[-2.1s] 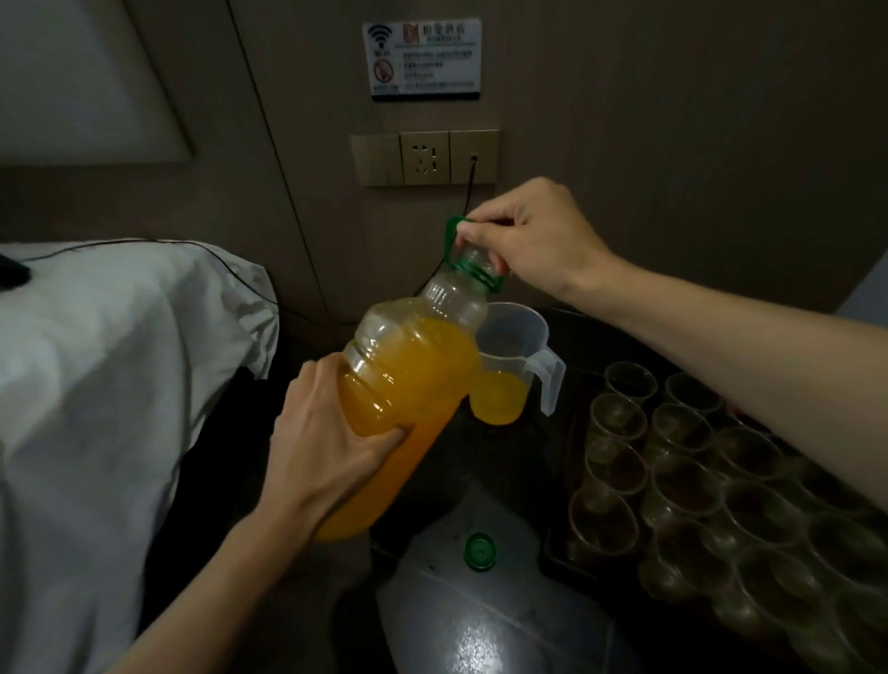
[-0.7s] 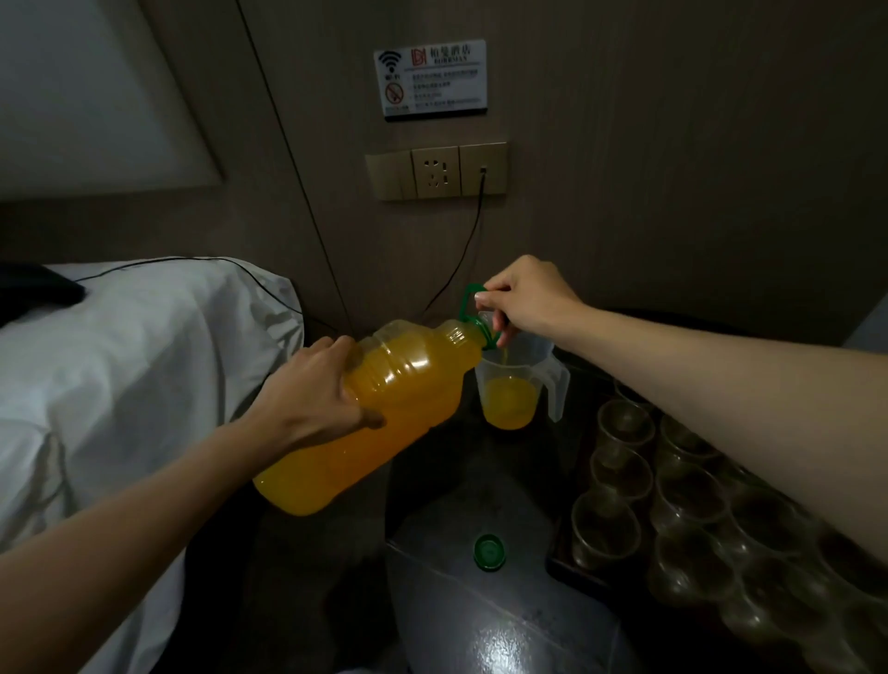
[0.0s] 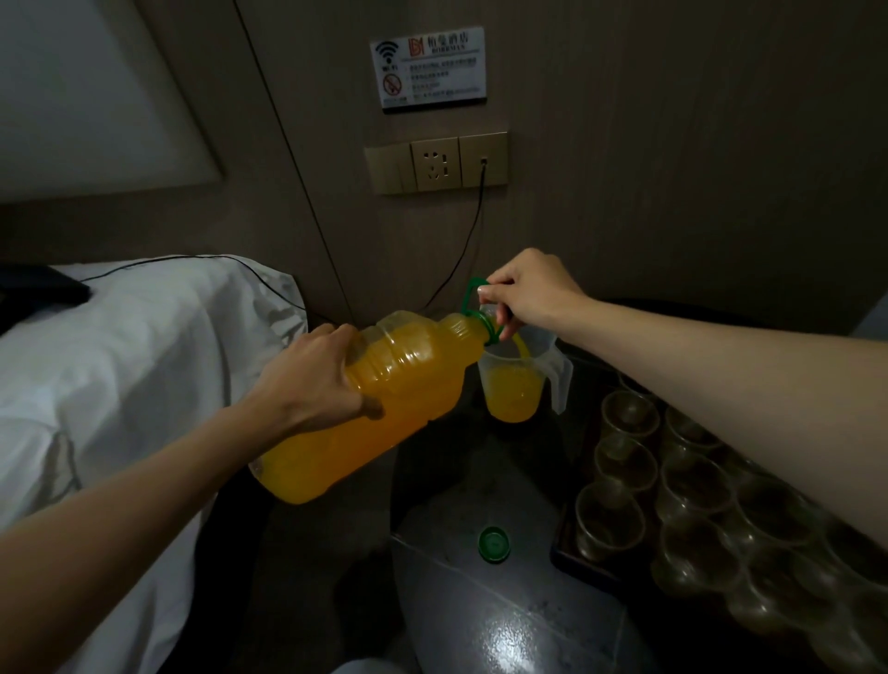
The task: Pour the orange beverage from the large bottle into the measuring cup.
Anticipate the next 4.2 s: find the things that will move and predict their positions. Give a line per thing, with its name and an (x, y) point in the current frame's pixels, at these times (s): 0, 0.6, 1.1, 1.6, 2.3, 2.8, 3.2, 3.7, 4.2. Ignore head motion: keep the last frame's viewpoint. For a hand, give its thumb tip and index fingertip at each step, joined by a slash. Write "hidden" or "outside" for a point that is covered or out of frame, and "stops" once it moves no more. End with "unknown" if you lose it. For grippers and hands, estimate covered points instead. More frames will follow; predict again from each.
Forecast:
large clear bottle of orange drink: (375, 404) (371, 405) (369, 399) (360, 388) (354, 381) (358, 376) stops
left hand: (387, 409)/(360, 336) (382, 410)/(358, 342) (375, 405)/(355, 335) (367, 391)/(344, 319) (362, 383)/(345, 312) (366, 380)/(347, 308) (366, 373)/(349, 296) (366, 374)/(349, 303) (366, 377)/(347, 310)
right hand: (481, 290)/(480, 296) (476, 291)/(477, 300) (475, 278)/(475, 288) (471, 266)/(470, 276) (470, 262)/(471, 276) stops

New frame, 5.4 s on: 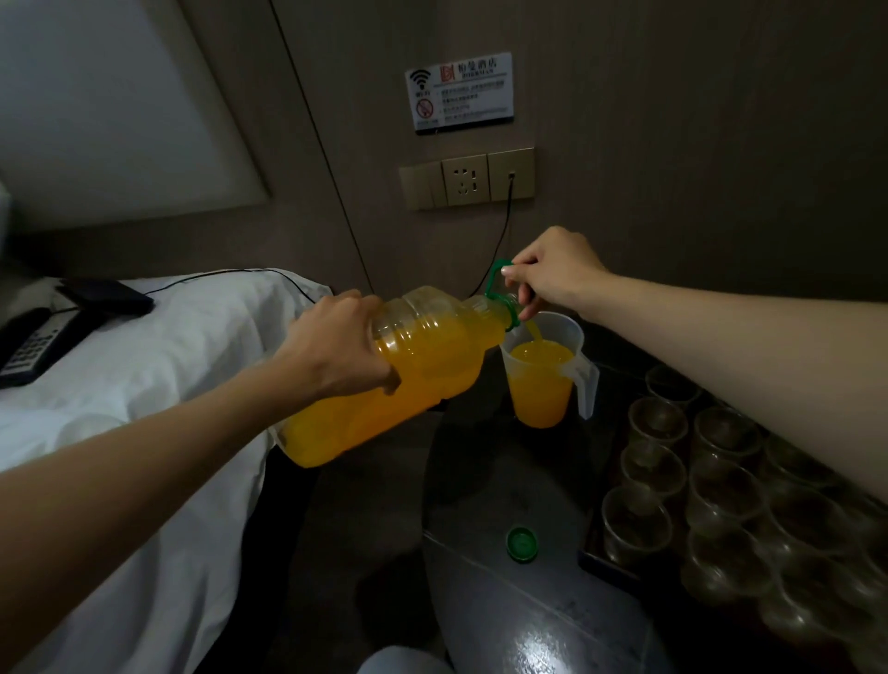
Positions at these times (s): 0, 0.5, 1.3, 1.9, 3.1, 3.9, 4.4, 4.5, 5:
large clear bottle of orange drink: (394, 372) (393, 377) (382, 371) (384, 367) (444, 386) (464, 423) (460, 424) (459, 424) (460, 415)
green bottle cap: (522, 543) (522, 543) (522, 543) (522, 543) (522, 543) (522, 543) (526, 484) (527, 472) (531, 408)
left hand: (402, 383)/(384, 318) (403, 388)/(385, 322) (391, 380)/(375, 319) (392, 374)/(373, 314) (469, 422)/(414, 377) (499, 469)/(429, 423) (481, 466)/(390, 409) (486, 462)/(397, 407) (508, 464)/(398, 406)
right hand: (505, 269)/(508, 284) (504, 272)/(507, 286) (499, 275)/(502, 288) (499, 269)/(501, 284) (415, 258)/(416, 267) (513, 434)/(499, 427) (515, 538)/(512, 504) (523, 529)/(517, 504) (518, 422)/(529, 393)

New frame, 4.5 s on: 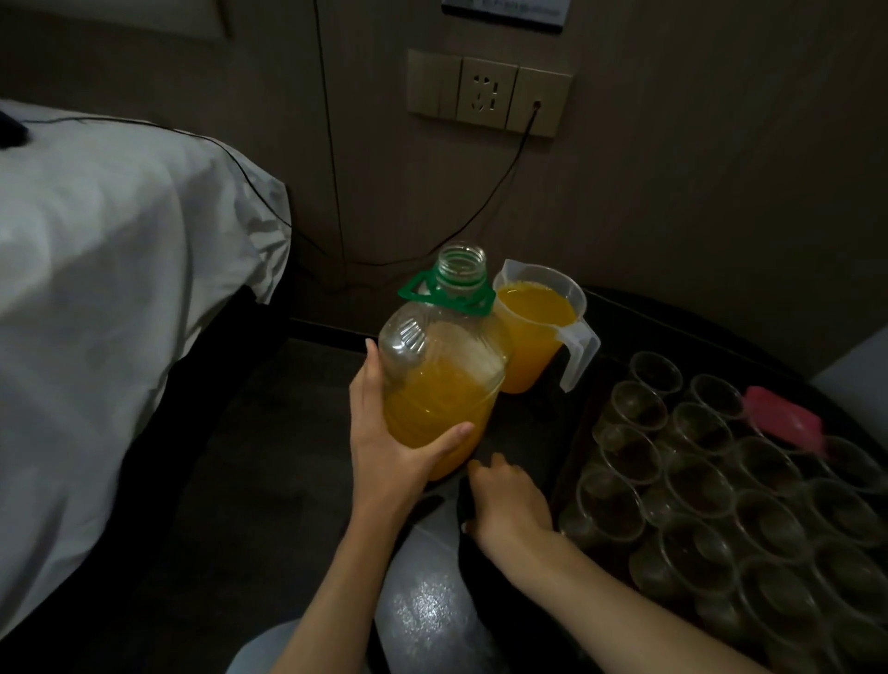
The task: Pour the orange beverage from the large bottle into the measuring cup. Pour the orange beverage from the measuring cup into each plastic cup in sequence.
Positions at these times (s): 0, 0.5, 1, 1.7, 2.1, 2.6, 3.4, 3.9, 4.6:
green bottle cap: (508, 439) (534, 369) (446, 230) (453, 262) (456, 263) (457, 254) (463, 261) stops
translucent plastic measuring cup: (531, 327) (531, 327) (531, 327) (531, 327) (531, 327) (531, 327) (531, 327) (535, 321) (567, 310)
left hand: (472, 422)/(368, 338) (493, 428)/(369, 337) (482, 413)/(384, 336) (477, 409)/(382, 338) (477, 410)/(382, 341) (478, 417)/(382, 339) (638, 478)/(596, 407) (585, 313)/(538, 276) (541, 316)/(502, 307)
right hand: (477, 497)/(473, 469) (515, 382)/(531, 352) (436, 239)/(417, 171) (402, 258)/(483, 250) (405, 253)/(485, 258) (412, 282)/(466, 258) (589, 285)/(605, 291) (555, 315)/(558, 317) (599, 305)/(589, 307)

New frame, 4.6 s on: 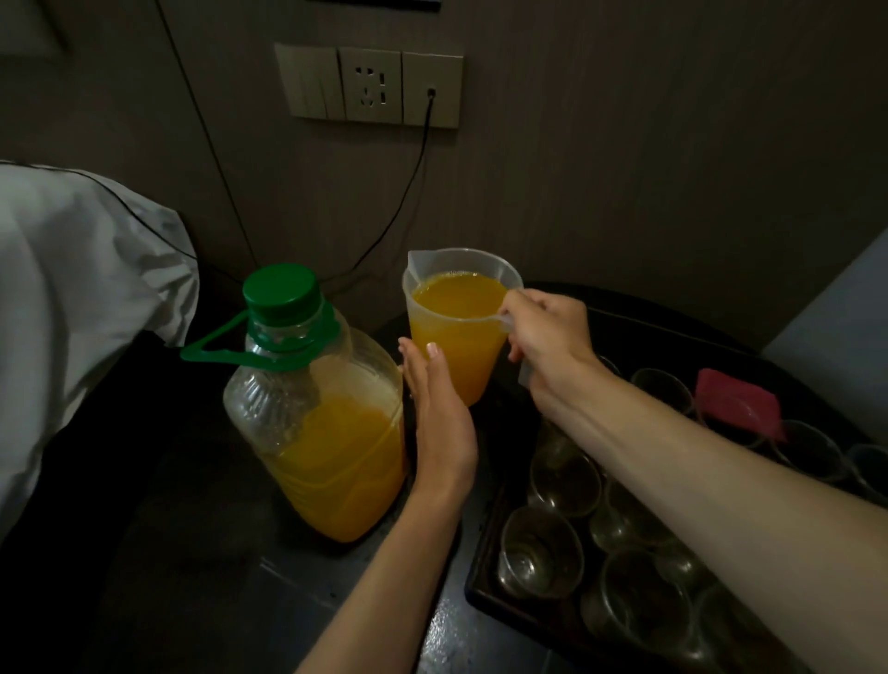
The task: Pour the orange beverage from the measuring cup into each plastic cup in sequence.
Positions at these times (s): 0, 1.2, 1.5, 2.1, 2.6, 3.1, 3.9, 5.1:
translucent plastic measuring cup: (461, 325) (804, 311) (811, 330) (830, 359) (811, 366) (811, 373) (805, 378) (803, 377)
left hand: (433, 336)/(399, 327) (685, 314)/(693, 298) (671, 318)/(692, 320) (694, 351)/(724, 352) (693, 379)/(724, 367) (717, 402)/(725, 365) (736, 420)/(730, 373) (749, 449)/(738, 380)
right hand: (509, 310)/(497, 314) (864, 247)/(838, 249) (872, 271)/(855, 272) outside/(864, 302) (873, 293)/(846, 288) (857, 289)/(854, 280) (841, 287)/(833, 282) (838, 284)/(832, 277)

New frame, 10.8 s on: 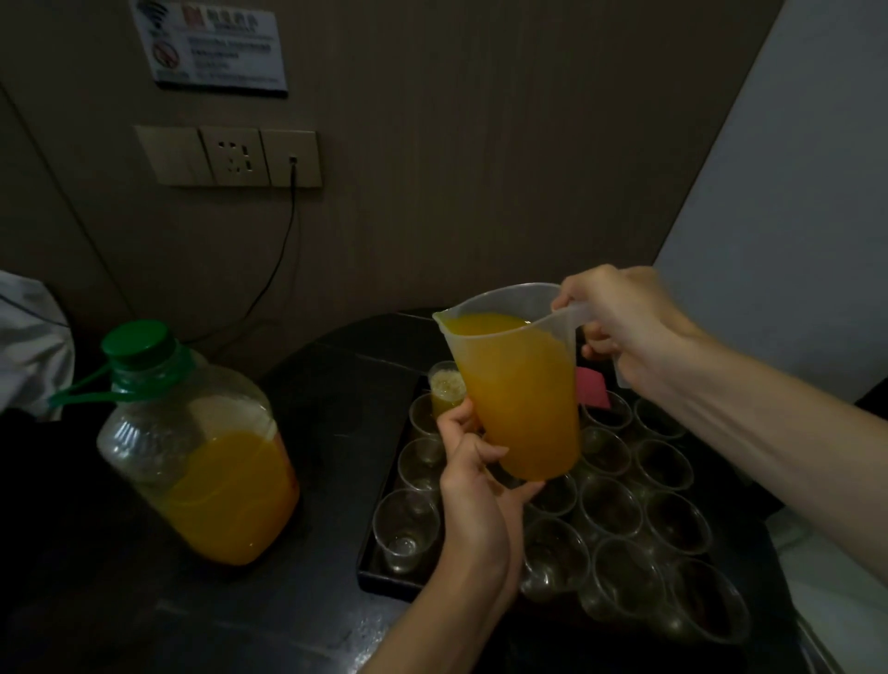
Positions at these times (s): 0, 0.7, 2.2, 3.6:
translucent plastic measuring cup: (519, 382) (535, 399) (544, 402) (545, 405)
left hand: (500, 443)/(493, 393) (519, 463)/(511, 412) (529, 464)/(523, 416) (532, 470)/(521, 415)
right hand: (557, 299)/(562, 294) (564, 312)/(569, 307) stops

